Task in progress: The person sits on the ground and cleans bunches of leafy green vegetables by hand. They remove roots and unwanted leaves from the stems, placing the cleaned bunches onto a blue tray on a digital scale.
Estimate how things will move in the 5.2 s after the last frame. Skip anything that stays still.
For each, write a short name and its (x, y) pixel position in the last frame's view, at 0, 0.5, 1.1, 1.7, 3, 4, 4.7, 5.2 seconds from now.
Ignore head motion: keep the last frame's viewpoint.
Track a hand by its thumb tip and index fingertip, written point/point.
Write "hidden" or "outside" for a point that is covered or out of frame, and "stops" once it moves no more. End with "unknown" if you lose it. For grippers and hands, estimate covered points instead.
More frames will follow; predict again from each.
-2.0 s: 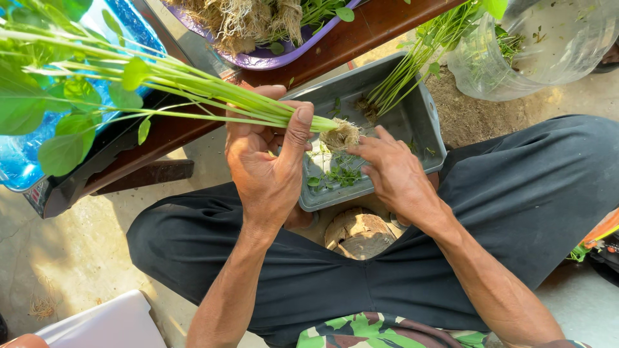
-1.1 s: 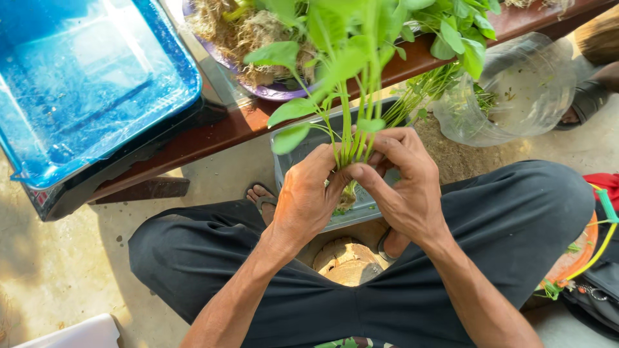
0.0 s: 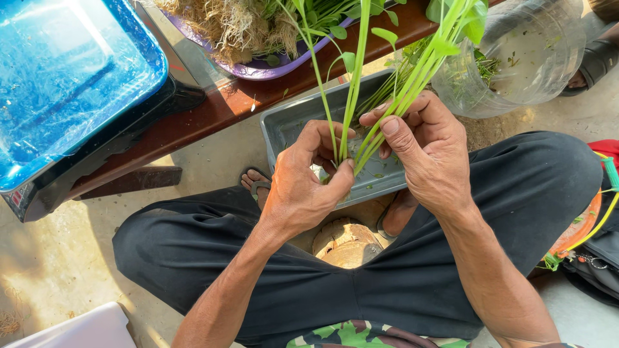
leafy green bunch with small root plug: (387, 82) (397, 84) (450, 80) (427, 66) (520, 120) (220, 91) hidden outside
leafy green bunch with long stems and roots: (411, 63) (411, 63) (411, 63) (411, 63) (524, 91) (289, 33) outside outside
left hand: (352, 164)/(350, 136) (362, 173)/(362, 126) (344, 152)/(339, 102) (344, 139)/(334, 92) (349, 125)/(371, 138) (296, 233)/(272, 147) outside outside
right hand: (387, 123)/(384, 116) (385, 124)/(383, 111) (404, 93)/(408, 94) (375, 111)/(402, 118) (432, 146)/(420, 141) (304, 193)/(303, 182) (299, 198)/(299, 158) (332, 198)/(331, 183)

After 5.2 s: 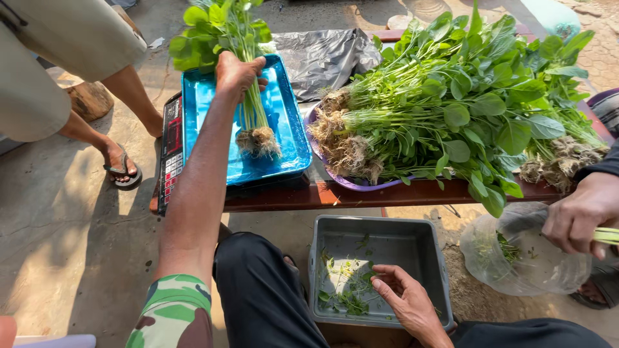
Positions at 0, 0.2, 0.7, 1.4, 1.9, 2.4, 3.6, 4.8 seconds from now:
leafy green bunch with small root plug: (242, 77) (254, 80) (290, 76) (290, 76) (290, 76) hidden hidden hidden
leafy green bunch with long stems and roots: (248, 75) (260, 79) (279, 82) (279, 82) hidden hidden hidden hidden
leafy green bunch with roots and small sprouts: hidden hidden hidden hidden hidden (500, 74) (424, 173) (353, 158)
left hand: (264, 60)/(255, 65) (275, 72)/(255, 69) (297, 65)/(273, 44) (382, 100)/(375, 93) unknown
right hand: (376, 282)/(375, 272) (375, 283)/(373, 274) (383, 279)/(380, 269) (390, 276)/(389, 265) (388, 275)/(387, 265) (407, 263)/(404, 252) (426, 223)/(419, 209) (389, 233)/(397, 221)

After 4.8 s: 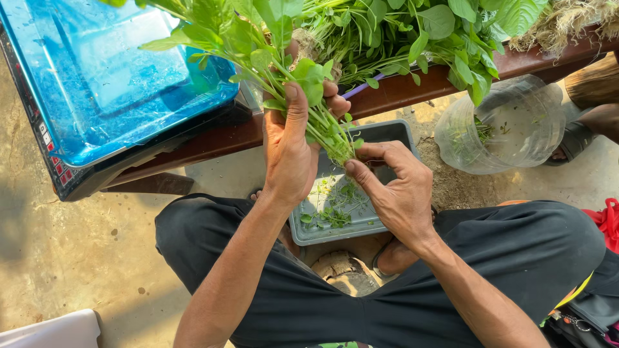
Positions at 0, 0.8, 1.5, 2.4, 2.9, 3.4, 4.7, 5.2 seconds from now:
leafy green bunch with roots and small sprouts: (276, 72) (289, 69) (294, 69) (259, 77) (291, 82) (297, 86) (310, 154) (307, 106)
thin leafy sprig: hidden hidden hidden (445, 93) (361, 107) (386, 132) outside hidden
left hand: (293, 94)/(299, 48) (337, 144)/(344, 90) (346, 132)/(338, 87) (297, 102)/(292, 72) (305, 108)/(316, 89) (313, 115)/(328, 103) (328, 170)/(315, 167) (315, 128)/(318, 89)
right hand: (349, 166)/(356, 148) (366, 158)/(364, 148) (371, 156)/(370, 153) (403, 149)/(398, 147) (355, 175)/(354, 165) (360, 166)/(356, 162) (564, 284)/(563, 281) (596, 262)/(606, 258)

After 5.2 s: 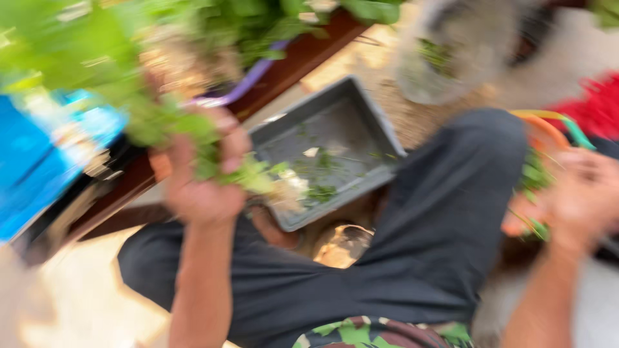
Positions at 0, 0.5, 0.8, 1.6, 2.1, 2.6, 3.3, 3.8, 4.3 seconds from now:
leafy green bunch with roots and small sprouts: (150, 116) (163, 111) (187, 99) (165, 93) (175, 94) (167, 100) (131, 109) (140, 121) (152, 122)
left hand: (167, 137)/(161, 93) (169, 131)/(176, 70) (196, 138)/(199, 84) (242, 123)/(211, 92) (245, 123)/(207, 91) (249, 122)/(215, 102) (226, 117)/(163, 90) (247, 128)/(223, 118) (234, 121)/(204, 113)
right hand: (551, 158)/(562, 150) (268, 186)/(267, 164) (290, 155)/(287, 148) (293, 147)/(295, 134) (287, 160)/(286, 138) (294, 147)/(293, 136) (320, 130)/(325, 112) (278, 163)/(279, 146) (313, 128)/(312, 125)

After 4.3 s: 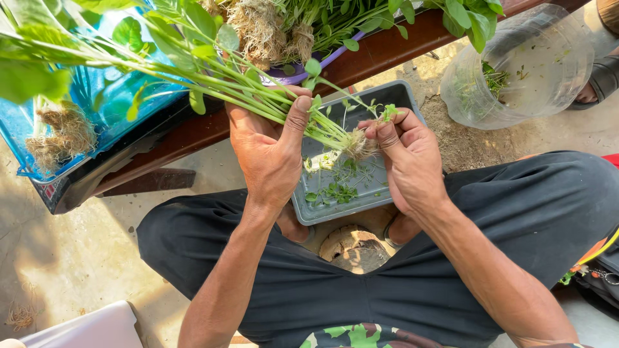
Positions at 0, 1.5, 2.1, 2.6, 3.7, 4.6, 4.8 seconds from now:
leafy green bunch with roots and small sprouts: (222, 82) (233, 78) (233, 80) (245, 90) (214, 105) (227, 104) (230, 106)
left hand: (307, 98)/(277, 84) (325, 115)/(313, 99) (323, 110)/(267, 49) (335, 139)/(315, 73) (333, 130)/(302, 54) (347, 140)/(319, 68) (344, 136)/(319, 67)
right hand: (381, 123)/(377, 120) (355, 145)/(356, 144) (385, 118)/(383, 113) (357, 149)/(357, 155) (360, 143)/(368, 134) (349, 155)/(354, 140) (355, 146)/(363, 139)

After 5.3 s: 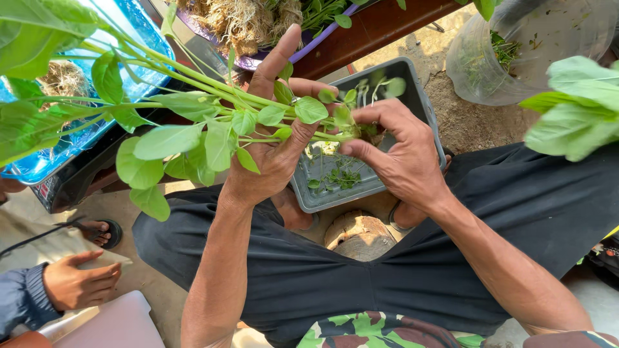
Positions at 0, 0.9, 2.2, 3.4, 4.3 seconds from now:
leafy green bunch with roots and small sprouts: (203, 102) (208, 97) (202, 98) (262, 75) (230, 80)
left hand: (323, 118)/(288, 45) (324, 110)/(292, 45) (324, 118)/(282, 34) (333, 120)/(306, 45) (307, 99)/(273, 34)
right hand: (346, 149)/(355, 120) (370, 119)/(369, 116) (352, 141)/(349, 130) (351, 121)/(356, 108) (388, 98)/(388, 99)

